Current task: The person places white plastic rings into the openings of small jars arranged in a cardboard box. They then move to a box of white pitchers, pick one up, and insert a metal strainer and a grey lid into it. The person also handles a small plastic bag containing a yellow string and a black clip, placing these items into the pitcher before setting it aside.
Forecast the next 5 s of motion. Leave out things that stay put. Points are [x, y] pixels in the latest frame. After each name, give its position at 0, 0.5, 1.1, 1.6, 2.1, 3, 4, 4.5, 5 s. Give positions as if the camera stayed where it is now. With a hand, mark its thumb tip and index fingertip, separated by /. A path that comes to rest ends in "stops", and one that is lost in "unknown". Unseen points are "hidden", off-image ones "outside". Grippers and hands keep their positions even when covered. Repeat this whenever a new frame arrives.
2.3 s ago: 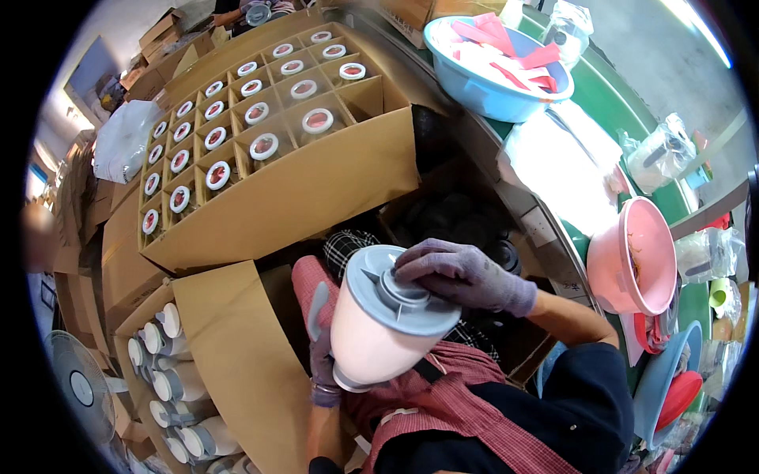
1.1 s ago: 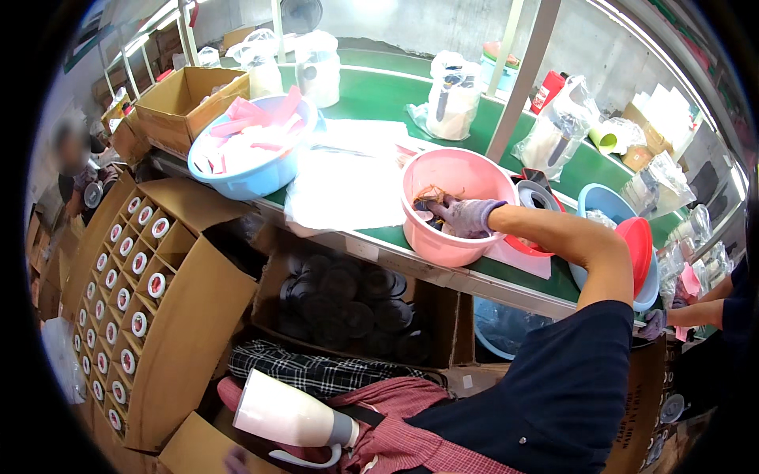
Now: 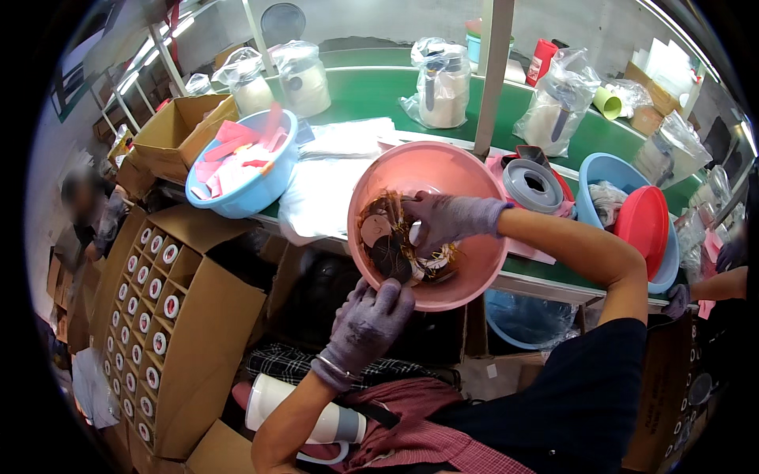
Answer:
white pitcher with grey handle: [306, 412] [306, 412] [306, 412] [306, 412] [306, 412] [306, 412] [301, 419] [299, 413] [288, 429]
pink plastic basin: [428, 225] [418, 225] [404, 221] [369, 216] [325, 182] [697, 157] hidden hidden hidden
bunch of round tags with yellow strings: [403, 241] [404, 253] [392, 244] [367, 242] [447, 141] [427, 193] [439, 195] stops
round blue tag with yellow string: hidden hidden hidden hidden hidden hidden [414, 161] [383, 122] [255, 415]
left hand: [398, 311]/[405, 293] [393, 316]/[396, 295] [368, 308]/[373, 289] [345, 299]/[347, 285] [317, 254]/[307, 248] [685, 175]/[680, 166] [244, 425]/[248, 415] [261, 404]/[253, 400] [291, 431]/[263, 429]
right hand: [417, 250]/[399, 217] [393, 271]/[366, 233] [419, 288]/[386, 271] [388, 219]/[356, 199] [478, 130]/[483, 102] [423, 198]/[426, 177] [409, 164]/[412, 156] [375, 118]/[377, 117] [254, 409]/[254, 407]

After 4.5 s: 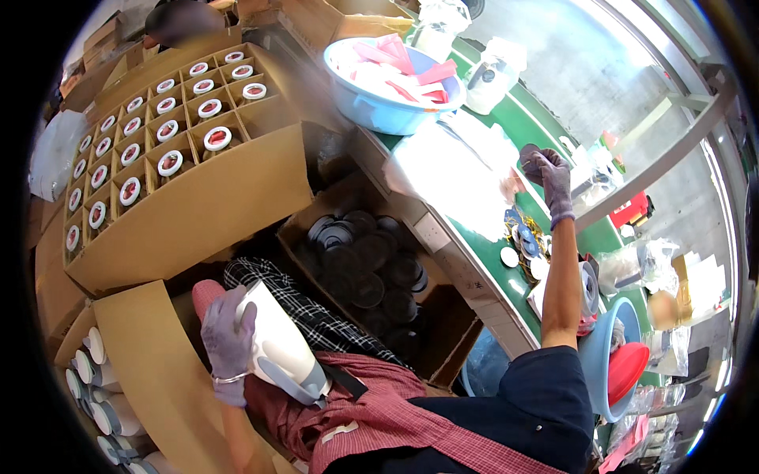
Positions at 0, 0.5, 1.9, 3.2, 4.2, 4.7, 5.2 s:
white pitcher with grey handle: [277, 344] [265, 355] [263, 351] [272, 346] stops
round grey base lid: hidden [208, 315] [225, 305] hidden hidden hidden hidden
round blue tag with yellow string: [534, 162] [236, 322] hidden hidden hidden [267, 390] [267, 390]
left hand: [242, 309]/[236, 299] [268, 363]/[232, 340] [239, 386]/[208, 369] [277, 235]/[278, 221] [311, 237]/[313, 228] [304, 246]/[308, 235] [316, 227]/[319, 208]
right hand: [532, 155]/[531, 155] [245, 316]/[243, 313] [272, 301]/[259, 276] [402, 160]/[400, 163] [400, 187]/[410, 182] [393, 217]/[381, 205] [368, 216]/[369, 186]

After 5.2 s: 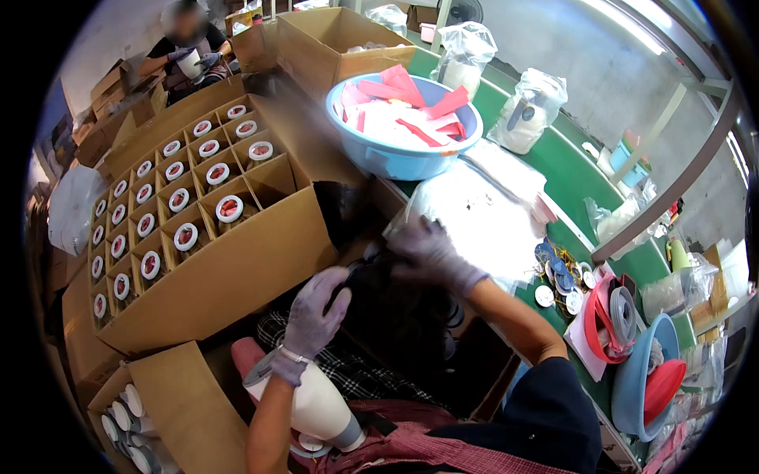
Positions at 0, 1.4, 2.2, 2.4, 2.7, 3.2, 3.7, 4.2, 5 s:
white pitcher with grey handle: [313, 403] [313, 403] [313, 403] [313, 403] [313, 403] [313, 403] [313, 403] [315, 393] [312, 376]
clear plastic bag: [441, 213] [469, 212] [464, 215] [442, 240] [401, 249] [303, 291] [276, 323] [305, 364] [304, 383]
left hand: [346, 294]/[347, 273] [394, 181]/[393, 143] [378, 223]/[370, 204] [378, 263]/[381, 261] [373, 256]/[379, 251] [245, 283]/[253, 275] [248, 398]/[264, 386] [332, 445]/[299, 434] [282, 404]/[250, 381]
right hand: [401, 266]/[398, 235] [412, 235]/[410, 203] [428, 226]/[431, 219] [440, 216]/[430, 209] [403, 223]/[401, 227] [336, 266]/[316, 270] [320, 336]/[323, 326] [361, 423]/[357, 418] outside

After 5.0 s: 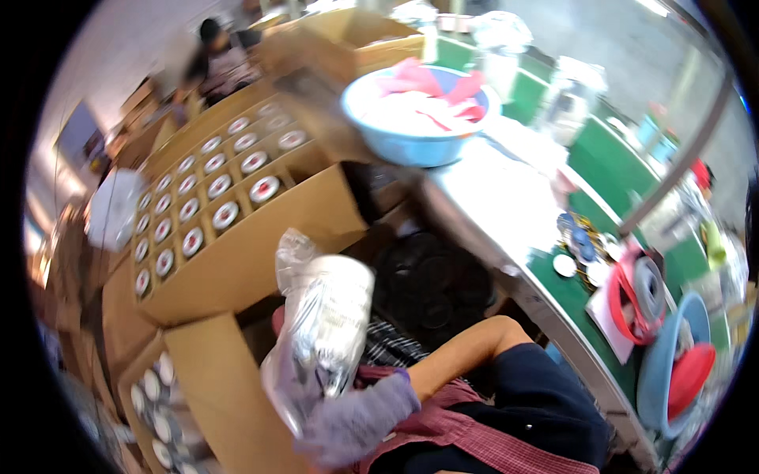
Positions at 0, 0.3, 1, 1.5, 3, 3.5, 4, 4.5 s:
white pitcher with grey handle: [325, 322] [394, 292] hidden hidden [556, 123] stops
clear plastic bag: [315, 326] [388, 290] hidden hidden [537, 114] stops
white pitcher with grey handle: hidden hidden [166, 388] [124, 359] [305, 348] [315, 344] [328, 356] [315, 345]
silver glass flask liner: [266, 192] [266, 192] [266, 192] [266, 192] [261, 280] [306, 320] hidden hidden
white plastic ring: [264, 188] [264, 188] [264, 188] [264, 188] [287, 297] hidden hidden hidden
left hand: [299, 354]/[270, 331] [332, 274]/[315, 237] [176, 379]/[161, 377] [121, 401]/[111, 399] [225, 271]/[246, 256] [309, 329]/[314, 307] [311, 347]/[307, 338] [317, 299]/[295, 265]
right hand: [329, 431]/[314, 427] [404, 264]/[365, 231] [458, 120]/[450, 97] [326, 210]/[294, 176] [304, 327]/[277, 289] [423, 312]/[424, 304] [428, 321]/[429, 315] [390, 259]/[384, 260]

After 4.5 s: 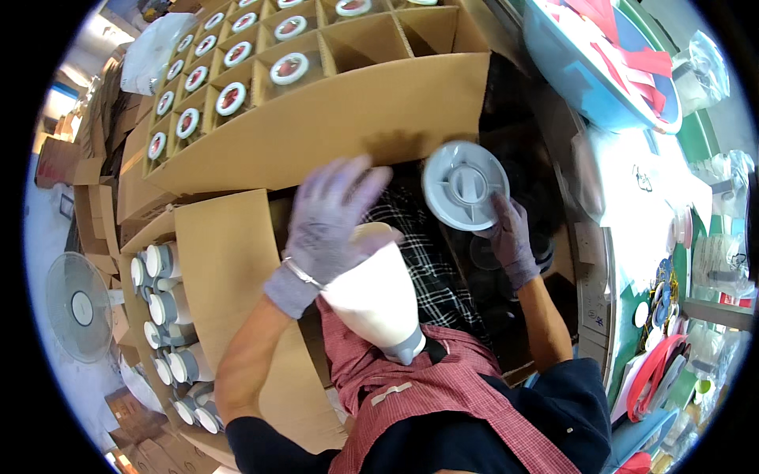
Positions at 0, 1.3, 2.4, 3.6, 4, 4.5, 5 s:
white pitcher with grey handle: [374, 296] [356, 322] [465, 236] [413, 266] [429, 264] [411, 268] [395, 249]
silver glass flask liner: hidden hidden [358, 262] [429, 350] [429, 350] [429, 350] [349, 366]
round grey base lid: [465, 185] [280, 73] stops
left hand: [396, 233]/[383, 174] [318, 309]/[323, 281] [322, 281]/[329, 260] [415, 337]/[444, 310] [440, 304]/[446, 277] [429, 308]/[432, 277] [327, 347]/[328, 312]
right hand: [493, 200]/[480, 193] [432, 365]/[424, 318] [568, 207]/[537, 173] [511, 118]/[473, 103] [473, 163]/[451, 127] [428, 153]/[419, 138] [428, 136]/[422, 131]

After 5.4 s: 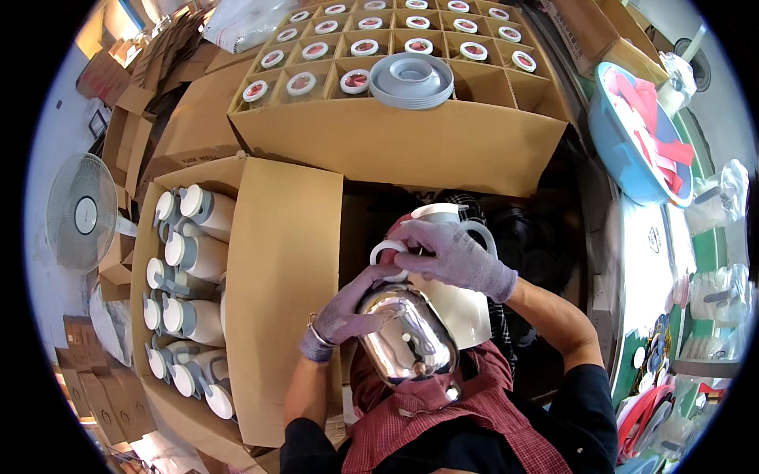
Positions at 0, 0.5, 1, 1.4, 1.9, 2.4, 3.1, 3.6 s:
white pitcher with grey handle: [453, 290] [453, 290] [453, 290] [453, 290] [498, 317] [488, 254] [425, 228] [431, 285]
silver glass flask liner: [407, 333] [381, 270] [377, 261] [371, 256] [381, 265] hidden hidden hidden
white plastic ring: [389, 260] [415, 253] [436, 233] [398, 226] [402, 236] hidden hidden hidden
left hand: [387, 322]/[397, 269] [324, 276]/[359, 252] [327, 278]/[335, 251] [312, 272]/[347, 246] [329, 273]/[365, 249] [399, 254]/[411, 228] [382, 205]/[396, 179] [433, 260]/[427, 250]
right hand: [406, 258]/[401, 244] [437, 242]/[428, 222] [441, 229]/[432, 199] [446, 185]/[437, 163] [566, 272]/[552, 229] [551, 242]/[539, 128] [490, 335]/[511, 259] [403, 75]/[385, 48]

